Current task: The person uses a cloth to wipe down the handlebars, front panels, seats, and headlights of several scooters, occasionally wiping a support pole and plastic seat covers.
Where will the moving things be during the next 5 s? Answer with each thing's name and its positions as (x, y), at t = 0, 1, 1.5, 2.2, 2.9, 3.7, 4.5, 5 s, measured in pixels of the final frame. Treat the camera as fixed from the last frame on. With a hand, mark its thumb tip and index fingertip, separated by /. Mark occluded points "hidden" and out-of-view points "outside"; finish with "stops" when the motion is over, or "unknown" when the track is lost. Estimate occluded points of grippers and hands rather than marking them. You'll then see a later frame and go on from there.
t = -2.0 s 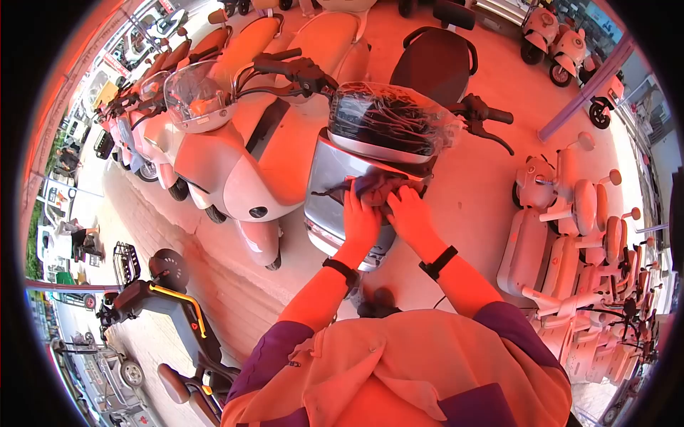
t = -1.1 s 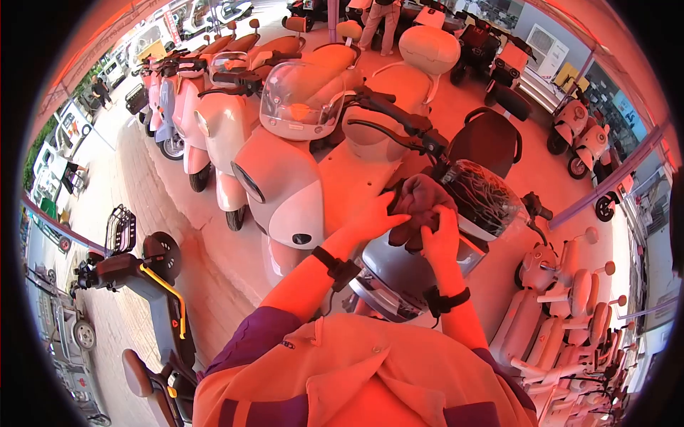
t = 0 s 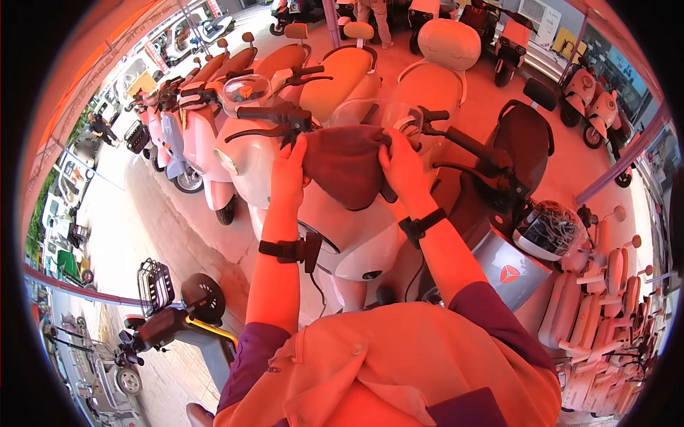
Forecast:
dark purple cleaning cloth: (345, 162) (363, 126) (359, 144) (366, 111) (328, 175) (312, 196) (320, 215) (288, 196)
left hand: (299, 138)/(310, 145) (363, 153)/(360, 139) (354, 166)/(358, 158) (364, 132)/(367, 123) (325, 193)/(325, 185) (318, 216)/(316, 207) (329, 240)/(326, 225) (290, 207)/(298, 204)
right hand: (383, 149)/(387, 131) (386, 143)/(391, 118) (382, 159)/(379, 134) (388, 130)/(382, 108) (350, 199)/(338, 179) (332, 220)/(327, 199) (345, 243)/(338, 228) (288, 208)/(291, 200)

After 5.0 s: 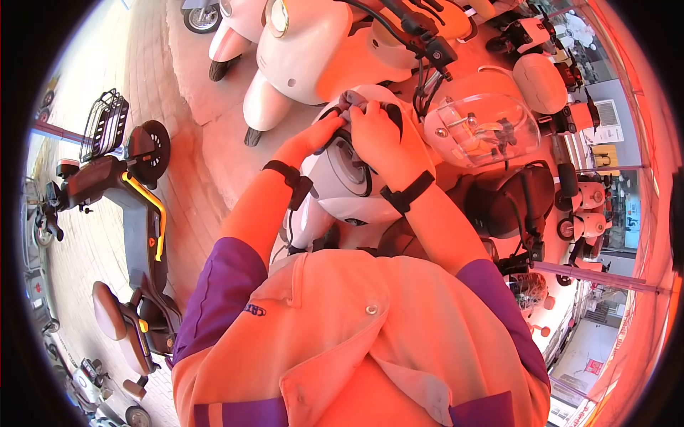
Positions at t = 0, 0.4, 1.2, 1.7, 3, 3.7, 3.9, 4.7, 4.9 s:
dark purple cleaning cloth: (353, 107) (362, 130) (380, 180) (483, 134) (417, 166) (397, 167) (397, 128) (338, 131) (334, 126)
left hand: (344, 118)/(350, 119) (350, 152)/(349, 143) (368, 200)/(383, 196) (462, 158)/(466, 155) (412, 192)/(421, 187) (387, 195)/(390, 187) (397, 150)/(383, 135) (330, 126)/(337, 127) (325, 122)/(338, 126)
right hand: (352, 122)/(357, 115) (364, 163)/(364, 154) (377, 204)/(383, 197) (465, 165)/(483, 158) (424, 191)/(442, 178) (410, 195)/(419, 178) (394, 165)/(403, 141) (340, 164)/(332, 153) (326, 164)/(323, 152)

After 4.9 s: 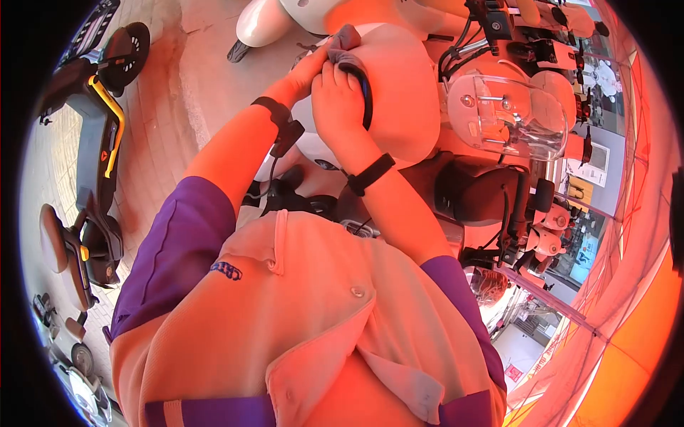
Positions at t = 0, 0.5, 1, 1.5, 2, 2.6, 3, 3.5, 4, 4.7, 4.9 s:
dark purple cleaning cloth: (345, 51) (359, 133) (419, 166) (389, 155) (407, 163) (415, 158) (434, 137) (448, 173) (398, 41) (428, 56) (429, 104)
left hand: (335, 45)/(346, 54) (336, 117)/(356, 128) (411, 178)/(417, 165) (374, 168)/(385, 162) (395, 179)/(402, 177) (405, 178)/(412, 178) (414, 159)/(425, 155) (433, 184)/(442, 172) (369, 38)/(368, 39) (401, 57)/(412, 50) (404, 102)/(423, 103)
right hand: (322, 90)/(323, 76) (345, 158)/(341, 145) (406, 172)/(428, 167) (384, 171)/(395, 164) (397, 166)/(407, 154) (399, 165)/(406, 156) (428, 157)/(442, 144) (434, 188)/(447, 175) (370, 56)/(404, 39) (399, 82)/(410, 76) (400, 130)/(413, 126)

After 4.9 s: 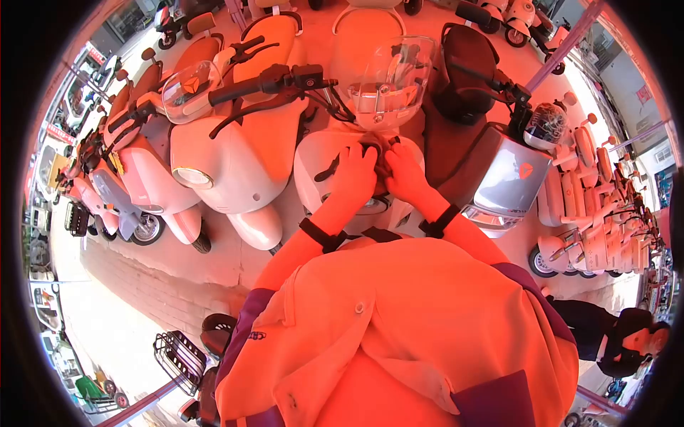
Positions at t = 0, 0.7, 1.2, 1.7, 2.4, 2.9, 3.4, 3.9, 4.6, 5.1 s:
dark purple cleaning cloth: (373, 151) (400, 102) (387, 130) (349, 141) (226, 122) (222, 120) (279, 74) (238, 165) (188, 144) (207, 132)
left hand: (367, 171)/(371, 157) (395, 132)/(397, 117) (383, 150)/(379, 131) (340, 162)/(336, 144) (222, 147)/(223, 130) (220, 143)/(220, 125) (269, 100)/(268, 84) (243, 188)/(235, 172) (185, 153)/(178, 150) (213, 150)/(204, 138)
right hand: (389, 177)/(388, 168) (413, 129)/(411, 100) (400, 152)/(389, 124) (360, 170)/(353, 144) (241, 145)/(232, 124) (231, 144)/(226, 127) (287, 87)/(282, 76) (253, 171)/(243, 166) (201, 156)/(195, 137) (223, 141)/(221, 124)

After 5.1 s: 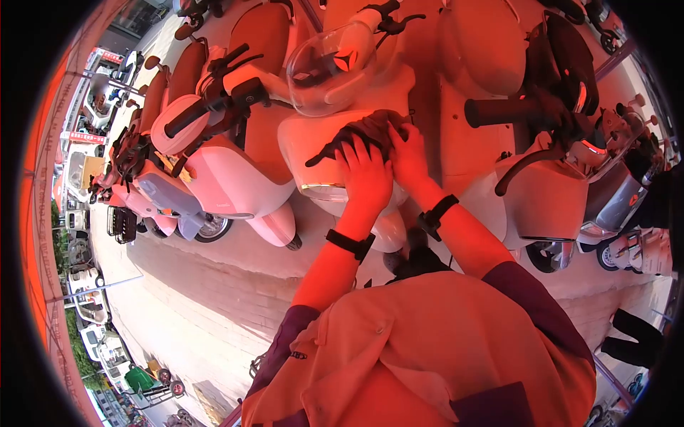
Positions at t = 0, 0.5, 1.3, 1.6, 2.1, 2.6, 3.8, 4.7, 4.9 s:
dark purple cleaning cloth: (367, 133) (328, 132) (298, 136) (303, 138) (354, 132) (367, 118) (313, 105) (343, 34) (356, 43)
left hand: (386, 163)/(367, 144) (313, 171)/(299, 168) (292, 153)/(280, 136) (289, 159)/(282, 146) (355, 163)/(345, 149) (357, 157)/(345, 140) (301, 140)/(295, 123) outside/(338, 11) outside/(357, 16)
right hand: (393, 148)/(388, 123) (318, 167)/(301, 151) (290, 161)/(278, 143) (287, 170)/(277, 157) (363, 160)/(364, 135) (372, 135)/(378, 103) (311, 121)/(304, 101) (355, 63)/(356, 38) (352, 78)/(358, 54)

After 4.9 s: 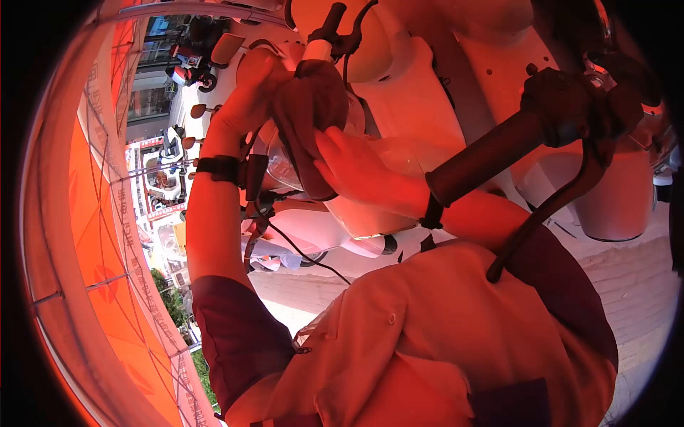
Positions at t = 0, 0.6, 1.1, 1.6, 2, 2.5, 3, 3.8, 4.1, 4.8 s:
dark purple cleaning cloth: (309, 115) (281, 130) (278, 164) (284, 138) (305, 124) (338, 122) (303, 179) (302, 187) (340, 195) (350, 196)
left hand: (264, 61)/(296, 74) (255, 71)/(301, 83) (240, 131)/(267, 129) (265, 111)/(291, 120) (276, 172)/(265, 158) (339, 175)/(332, 161) (330, 216)/(321, 208) (345, 227)/(337, 221) (356, 232)/(351, 226) (354, 218)/(328, 208)
right hand: (325, 159)/(313, 134) (313, 182)/(296, 157) (306, 219)/(288, 210) (316, 181)/(294, 172) (338, 114)/(330, 100) (339, 105)/(337, 98) (317, 204)/(299, 201) (310, 206)/(298, 202) (343, 200)/(334, 195) (367, 217)/(353, 208)

